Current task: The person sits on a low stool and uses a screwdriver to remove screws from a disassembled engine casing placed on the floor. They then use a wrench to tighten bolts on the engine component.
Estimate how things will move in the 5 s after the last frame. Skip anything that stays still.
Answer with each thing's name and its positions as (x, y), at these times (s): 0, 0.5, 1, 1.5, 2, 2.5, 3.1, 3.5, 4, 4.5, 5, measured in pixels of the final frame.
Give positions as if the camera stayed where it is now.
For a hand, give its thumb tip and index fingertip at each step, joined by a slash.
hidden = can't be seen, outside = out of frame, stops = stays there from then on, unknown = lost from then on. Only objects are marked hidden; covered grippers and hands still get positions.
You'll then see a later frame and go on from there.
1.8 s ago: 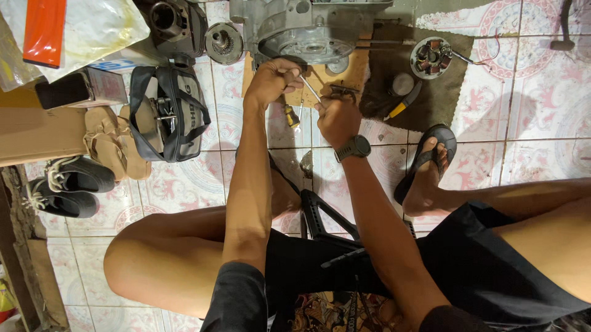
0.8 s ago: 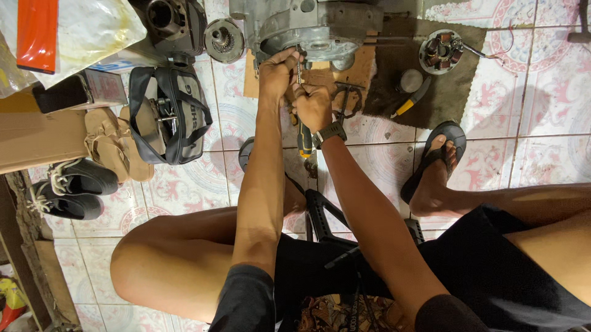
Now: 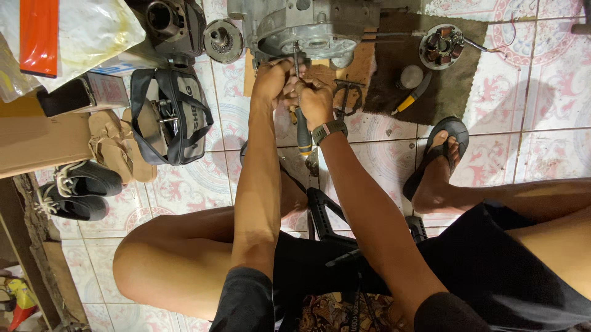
left hand: (292, 64)/(299, 65) (293, 61)/(298, 63) (300, 62)/(299, 68) (303, 63)/(299, 67) (305, 63)/(302, 69) (306, 65)/(306, 71) (310, 66)/(304, 68) (307, 69)/(305, 70) (301, 68)/(303, 68) (302, 65)/(303, 68) (314, 73)/(316, 75)
right hand: (294, 81)/(292, 85) (287, 86)/(294, 92) (290, 85)/(284, 95) (296, 85)/(287, 95) (298, 84)/(290, 96) (300, 92)/(288, 96) (290, 91)/(293, 98) (295, 90)/(294, 99) (291, 90)/(289, 96) (291, 99)/(292, 112) (300, 107)/(306, 110)

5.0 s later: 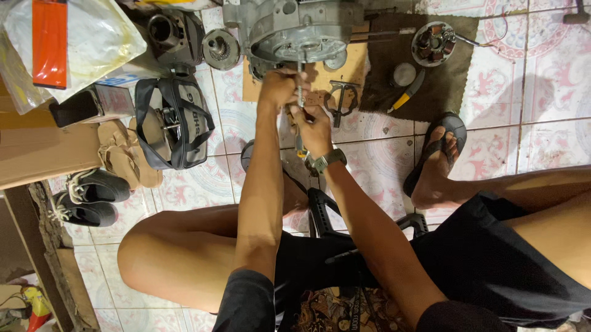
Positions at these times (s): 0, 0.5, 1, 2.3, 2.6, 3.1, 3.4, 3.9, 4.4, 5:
long screwdriver with black and yellow handle: (301, 104) (332, 99) (330, 98) (327, 100) (326, 103) (322, 104) (323, 105) (327, 100) (326, 102) (336, 130)
left hand: (304, 77)/(306, 78) (332, 65)/(336, 69) (328, 65)/(333, 67) (330, 65)/(333, 72) (332, 64)/(330, 72) (330, 67)/(330, 73) (331, 68)/(331, 73) (335, 67)/(335, 73) (336, 69)/(333, 73) (329, 107)/(329, 112)
right hand: (292, 110)/(298, 112) (326, 102)/(329, 108) (324, 100)/(329, 107) (324, 91)/(324, 97) (327, 95)/(322, 98) (323, 93)/(325, 94) (321, 94)/(319, 95) (321, 100)/(314, 107) (324, 98)/(315, 103) (335, 139)/(334, 140)

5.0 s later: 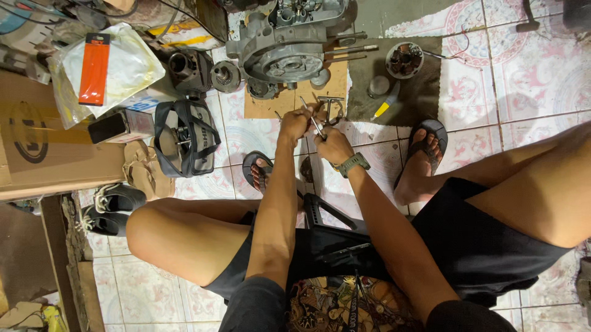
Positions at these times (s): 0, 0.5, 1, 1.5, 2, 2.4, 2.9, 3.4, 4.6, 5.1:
long screwdriver with black and yellow handle: (319, 130) (320, 141) (323, 143) (324, 148) (327, 154) (337, 154) (326, 153) (339, 154) stops
metal T-handle socket wrench: (329, 109) (329, 109) (329, 109) (329, 109) (329, 109) (329, 109) (329, 109) (329, 109) (326, 106) (313, 61)
left hand: (310, 109)/(312, 115) (309, 125)/(314, 129) (316, 128)/(321, 131) (315, 136)/(319, 136) (320, 141)/(321, 141) (316, 146)/(316, 145) (316, 145)/(318, 143) (316, 147)/(317, 145) (302, 106)/(305, 107) (309, 70)/(307, 59)
right hand: (318, 137)/(319, 140) (321, 147)/(322, 148) (320, 150)/(322, 150) (322, 153)/(325, 151) (325, 160)/(328, 158) (333, 163)/(340, 159) (322, 156)/(325, 151) (333, 155)/(340, 154) (321, 123)/(325, 116) (308, 86)/(307, 73)

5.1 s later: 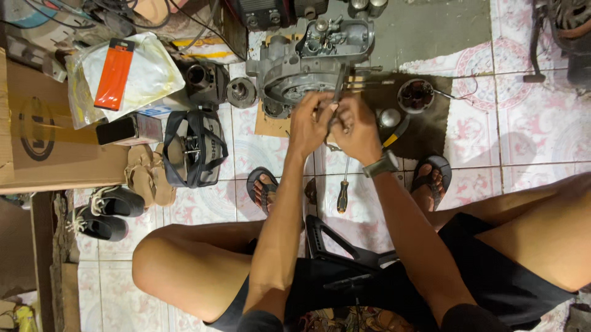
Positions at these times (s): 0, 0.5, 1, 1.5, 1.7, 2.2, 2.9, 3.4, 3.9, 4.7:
metal T-handle socket wrench: (337, 95) (323, 0) (308, 11) (303, 22) (301, 23) (296, 22) (295, 24) (296, 28) (296, 41) (302, 37)
left hand: (335, 105)/(335, 95) (312, 15)/(313, 8) (278, 39)/(286, 35) (293, 45)/(302, 30) (300, 45)/(304, 31) (293, 56)/(301, 42) (305, 46)/(302, 37) stops
right hand: (333, 120)/(334, 108) outside (316, 12)/(316, 15) (304, 23)/(308, 25) (300, 28)/(309, 31) (292, 8)/(307, 19) (288, 21)/(306, 22) (299, 22)/(303, 19) (297, 24)/(303, 33) (315, 40)/outside

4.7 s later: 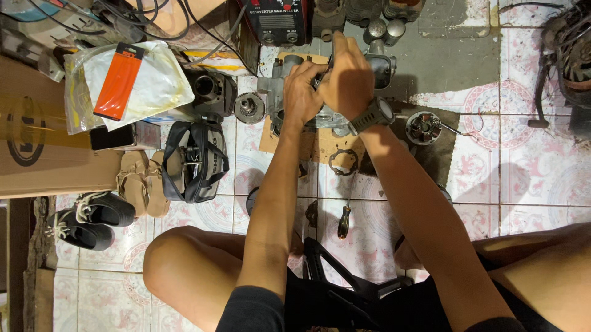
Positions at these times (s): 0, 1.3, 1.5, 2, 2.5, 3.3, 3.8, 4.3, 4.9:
metal T-handle socket wrench: (327, 69) (319, 68) (323, 69) (333, 64) (320, 79) (332, 63) (321, 79) (318, 72) (328, 73)
left hand: (328, 77)/(330, 71) (325, 81)/(323, 80) (323, 75)/(318, 78) (323, 81)/(325, 70) (322, 80)/(331, 71) (326, 78)/(327, 71) (330, 76)/(331, 68) (329, 82)/(327, 80) (319, 81)/(331, 73)
right hand: (341, 75)/(338, 34) (333, 78)/(326, 59) (308, 63)/(327, 63) (320, 66)/(338, 74) (330, 74)/(325, 33) (324, 65)/(348, 41) (337, 75)/(322, 44) (330, 66)/(322, 63) (328, 77)/(324, 49)

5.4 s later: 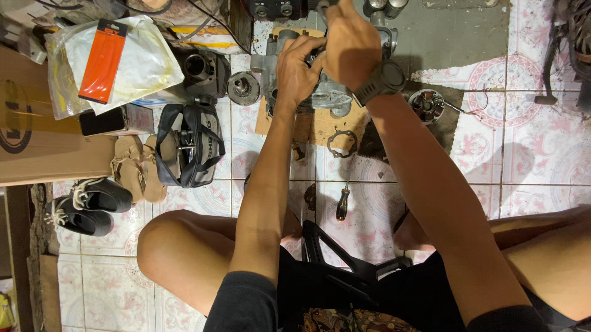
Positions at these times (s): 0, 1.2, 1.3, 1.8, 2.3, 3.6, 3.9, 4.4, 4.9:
metal T-handle socket wrench: (319, 50) (314, 49) (313, 50) (320, 41) (327, 32) (326, 31) (319, 43) stops
left hand: (326, 51)/(327, 42) (320, 51)/(329, 36) (320, 53)/(329, 53) (322, 51)/(325, 48) (317, 42)/(319, 54) (328, 46)/(326, 44) (324, 49)/(329, 33) (319, 54)/(328, 41) (323, 54)/(328, 49)
right hand: (326, 47)/(330, 17) (327, 38)/(317, 22) (334, 47)/(320, 31) (309, 45)/(322, 44) (305, 31)/(350, 20) (327, 37)/(326, 13) (336, 35)/(327, 22) (334, 39)/(326, 33) (322, 48)/(323, 35)

